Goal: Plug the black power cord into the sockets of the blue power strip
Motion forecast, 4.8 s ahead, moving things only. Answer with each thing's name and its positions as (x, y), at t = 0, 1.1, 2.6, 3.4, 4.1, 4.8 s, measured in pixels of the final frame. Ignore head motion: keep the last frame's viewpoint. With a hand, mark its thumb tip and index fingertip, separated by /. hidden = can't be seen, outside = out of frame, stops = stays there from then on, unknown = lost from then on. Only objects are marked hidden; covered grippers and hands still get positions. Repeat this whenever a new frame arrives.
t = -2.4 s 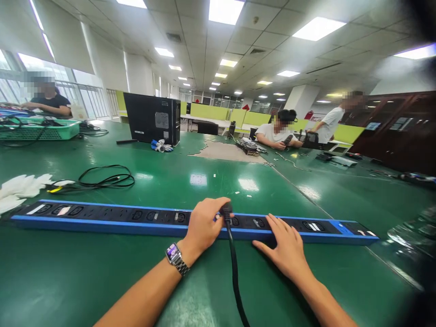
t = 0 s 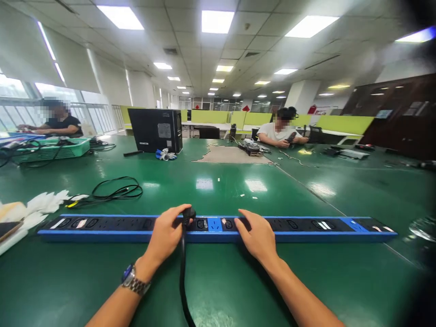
black power cord with plug: (188, 216) (217, 223) (171, 226) (258, 222) (260, 220) (252, 217)
left hand: (190, 219)/(191, 208) (212, 226)/(219, 216) (175, 233)/(180, 211) (256, 225)/(258, 215) (257, 223)/(255, 220) (255, 221)/(256, 220)
right hand: (240, 219)/(241, 211) (238, 219)/(236, 215) (178, 234)/(177, 214) (275, 215)/(268, 210) (275, 218)/(267, 214) (271, 217)/(264, 215)

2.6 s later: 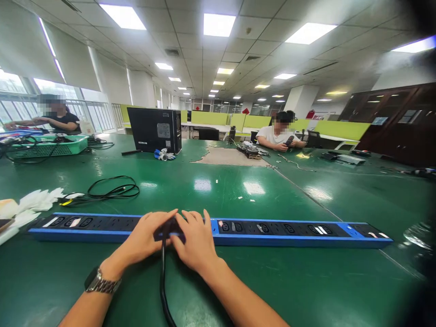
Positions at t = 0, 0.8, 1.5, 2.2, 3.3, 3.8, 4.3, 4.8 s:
black power cord with plug: (168, 227) (255, 224) (257, 222) (250, 219) (263, 214) (215, 223) (213, 227) (240, 221)
left hand: (171, 234)/(177, 211) (253, 227)/(255, 218) (254, 226)/(252, 222) (252, 224)/(254, 222) (194, 240)/(189, 216) (192, 240)/(188, 215) (200, 235)/(200, 210) (236, 223)/(242, 211)
right hand: (174, 235)/(174, 214) (273, 218)/(266, 212) (272, 220)/(265, 216) (268, 219)/(262, 217) (249, 213)/(249, 206) (209, 223)/(211, 218) (215, 241)/(221, 212) (277, 225)/(275, 219)

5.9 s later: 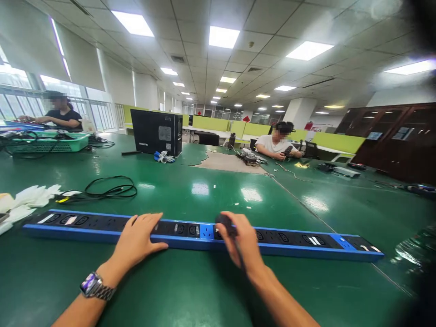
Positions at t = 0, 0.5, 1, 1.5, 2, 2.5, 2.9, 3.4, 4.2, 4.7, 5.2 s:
black power cord with plug: (226, 224) (159, 227) (174, 222) (167, 223) (165, 231) (208, 229) (209, 234) (174, 226) (167, 224) (164, 230) (249, 231)
left hand: (162, 242)/(161, 214) (156, 236)/(163, 215) (158, 235)/(163, 212) (158, 236)/(162, 211) (163, 234)/(171, 219) (209, 231)/(213, 221) (206, 242)/(213, 220) (161, 241)/(163, 213) (158, 236)/(166, 217) (160, 227)/(169, 217) (245, 234)/(249, 223)
right hand: (219, 225)/(220, 216) (163, 227)/(164, 225) (165, 221)/(172, 226) (162, 225)/(166, 224) (198, 233)/(201, 214) (238, 231)/(237, 226) (217, 242)/(215, 225) (173, 229)/(172, 225) (167, 227)/(166, 227) (234, 233)/(237, 224) (285, 228)/(276, 222)

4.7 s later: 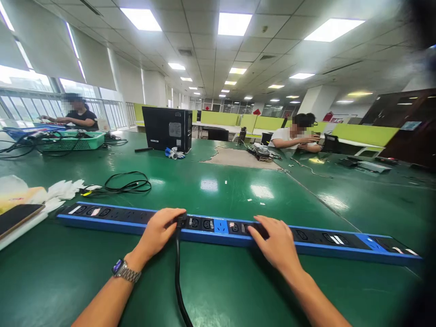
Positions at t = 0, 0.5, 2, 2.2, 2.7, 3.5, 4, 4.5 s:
black power cord with plug: (180, 223) (266, 227) (223, 224) (228, 227) (268, 228) (254, 218) (180, 218) (179, 223)
left hand: (176, 219)/(184, 210) (261, 230)/(265, 218) (213, 234)/(212, 211) (230, 229)/(236, 217) (266, 230)/(268, 223) (175, 234)/(173, 210) stops
right hand: (249, 228)/(252, 220) (305, 225)/(295, 218) (219, 232)/(221, 217) (251, 240)/(257, 221) (268, 241)/(270, 226) (243, 219)/(242, 209) (177, 217)/(179, 211) (175, 222)/(175, 218)

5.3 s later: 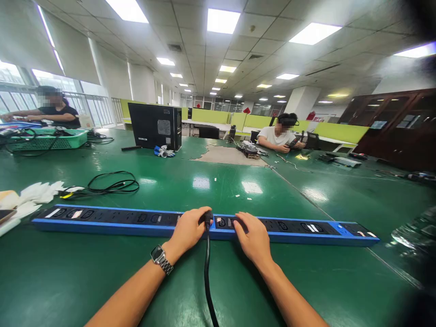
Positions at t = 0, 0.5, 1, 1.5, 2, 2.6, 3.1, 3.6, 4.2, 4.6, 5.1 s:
black power cord with plug: (207, 218) (209, 222) (170, 216) (166, 219) (245, 219) (251, 227) (211, 216) (212, 218) (209, 222) (244, 221) (251, 224)
left hand: (208, 221)/(213, 211) (167, 231)/(165, 205) (160, 229)/(158, 211) (168, 220)/(171, 210) (247, 223)/(248, 216) (238, 241)/(237, 208) (199, 233)/(195, 212) (198, 233)/(195, 212) (204, 225)/(212, 212) (243, 221)/(246, 212) (246, 230)/(250, 214)
right hand: (235, 221)/(234, 216) (204, 226)/(203, 214) (163, 216)/(167, 210) (221, 224)/(223, 214) (264, 222)/(258, 217) (249, 232)/(246, 212) (208, 217)/(207, 213) (208, 218)/(209, 218) (229, 229)/(230, 208) (262, 225)/(262, 219) (252, 230)/(252, 213)

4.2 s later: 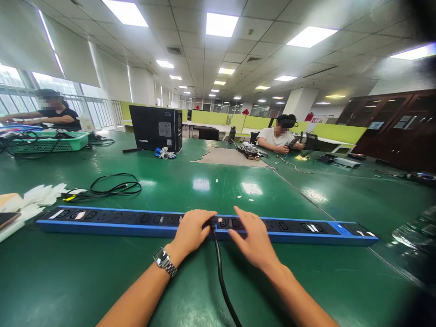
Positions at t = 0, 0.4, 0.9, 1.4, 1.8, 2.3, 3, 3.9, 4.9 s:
black power cord with plug: (212, 223) (246, 222) (254, 224) (217, 218) (215, 217) (209, 222) (248, 218) (175, 217) (172, 209)
left hand: (207, 226)/(215, 213) (246, 222)/(249, 213) (249, 230)/(252, 214) (203, 233)/(201, 214) (204, 232)/(201, 214) (206, 230)/(209, 208) (247, 221)/(248, 214) (167, 229)/(165, 210) (176, 213)/(179, 204)
right hand: (232, 230)/(233, 209) (265, 225)/(264, 219) (255, 230)/(255, 213) (214, 218)/(213, 211) (211, 216)/(211, 212) (223, 230)/(225, 207) (268, 223)/(266, 219) (170, 215)/(174, 212) (234, 217)/(234, 211)

